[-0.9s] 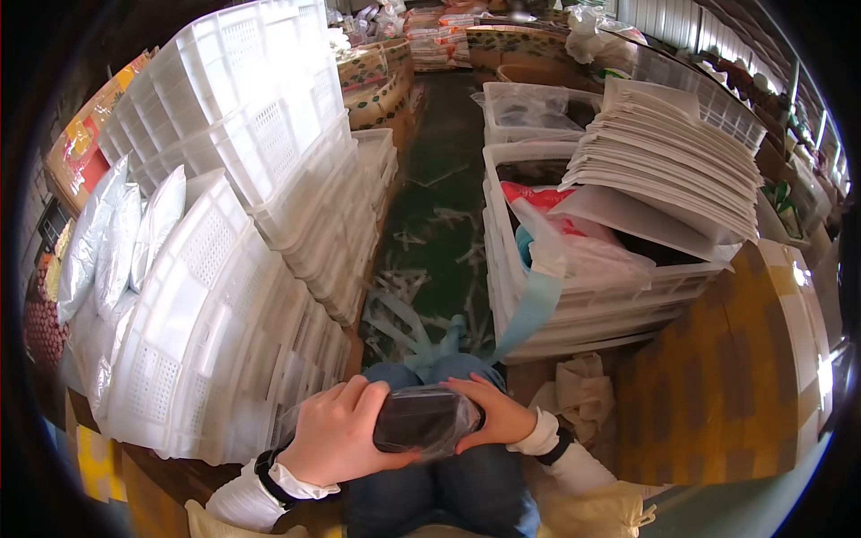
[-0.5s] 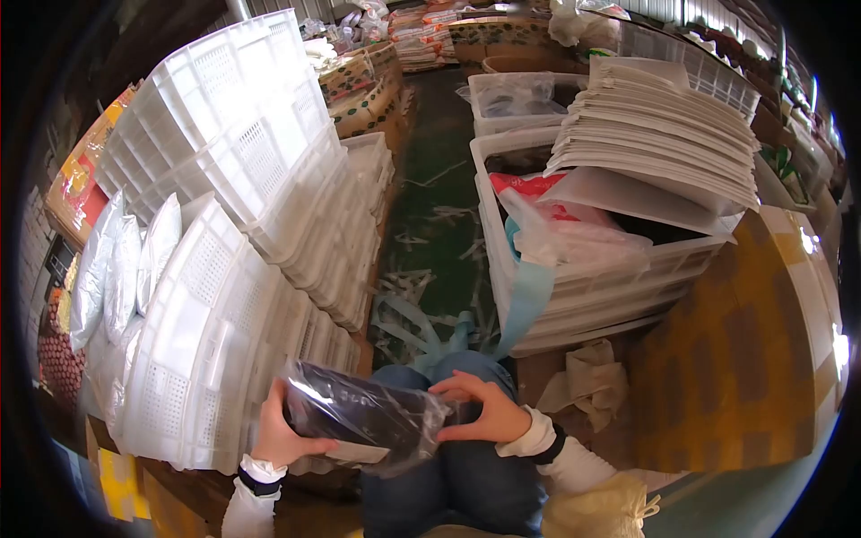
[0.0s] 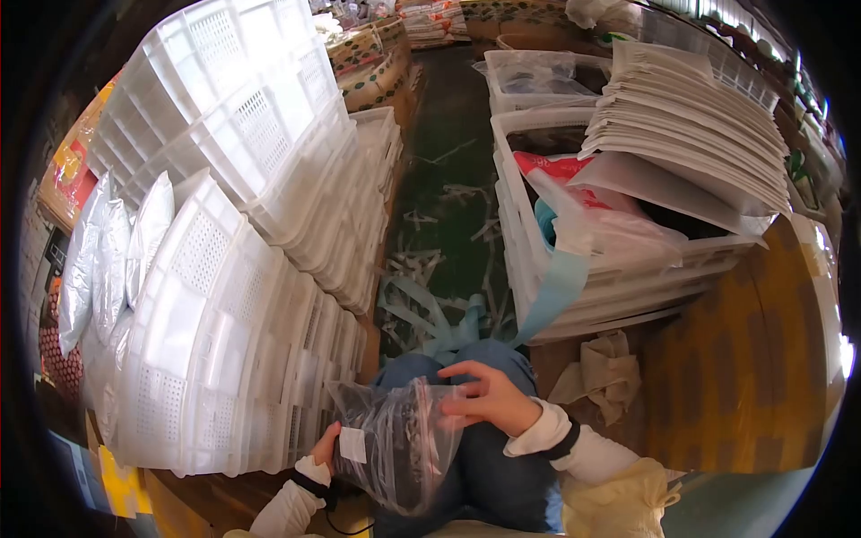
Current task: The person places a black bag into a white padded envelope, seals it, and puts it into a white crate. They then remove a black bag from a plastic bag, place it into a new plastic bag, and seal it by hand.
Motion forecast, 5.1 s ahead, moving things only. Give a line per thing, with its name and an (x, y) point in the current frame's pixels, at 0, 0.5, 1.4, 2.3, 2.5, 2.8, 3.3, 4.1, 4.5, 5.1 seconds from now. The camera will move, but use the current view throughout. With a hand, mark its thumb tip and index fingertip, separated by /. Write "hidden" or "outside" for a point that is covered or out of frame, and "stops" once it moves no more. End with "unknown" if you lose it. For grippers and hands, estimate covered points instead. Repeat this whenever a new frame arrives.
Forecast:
clear zip bag containing a black bag: (393, 441) (383, 438) (384, 439) (399, 437) (400, 432) (398, 433) (429, 415) (433, 436) (419, 461) (404, 469)
left hand: (337, 419)/(360, 421) (326, 430)/(352, 425) (331, 431)/(350, 430) (328, 428)/(350, 425) (325, 429)/(347, 424) (328, 439)/(342, 431) (407, 516)/(421, 493) (397, 409)/(395, 387) (372, 434)/(363, 424) (313, 385)/(317, 381)
right hand: (448, 408)/(440, 377) (418, 438)/(422, 433) (427, 417)/(435, 416) (460, 421)/(473, 424) (470, 379)/(473, 359) (453, 421)/(445, 420) (450, 321)/(454, 329) (494, 396)/(494, 367) (459, 401)/(459, 394) (459, 349)/(455, 355)

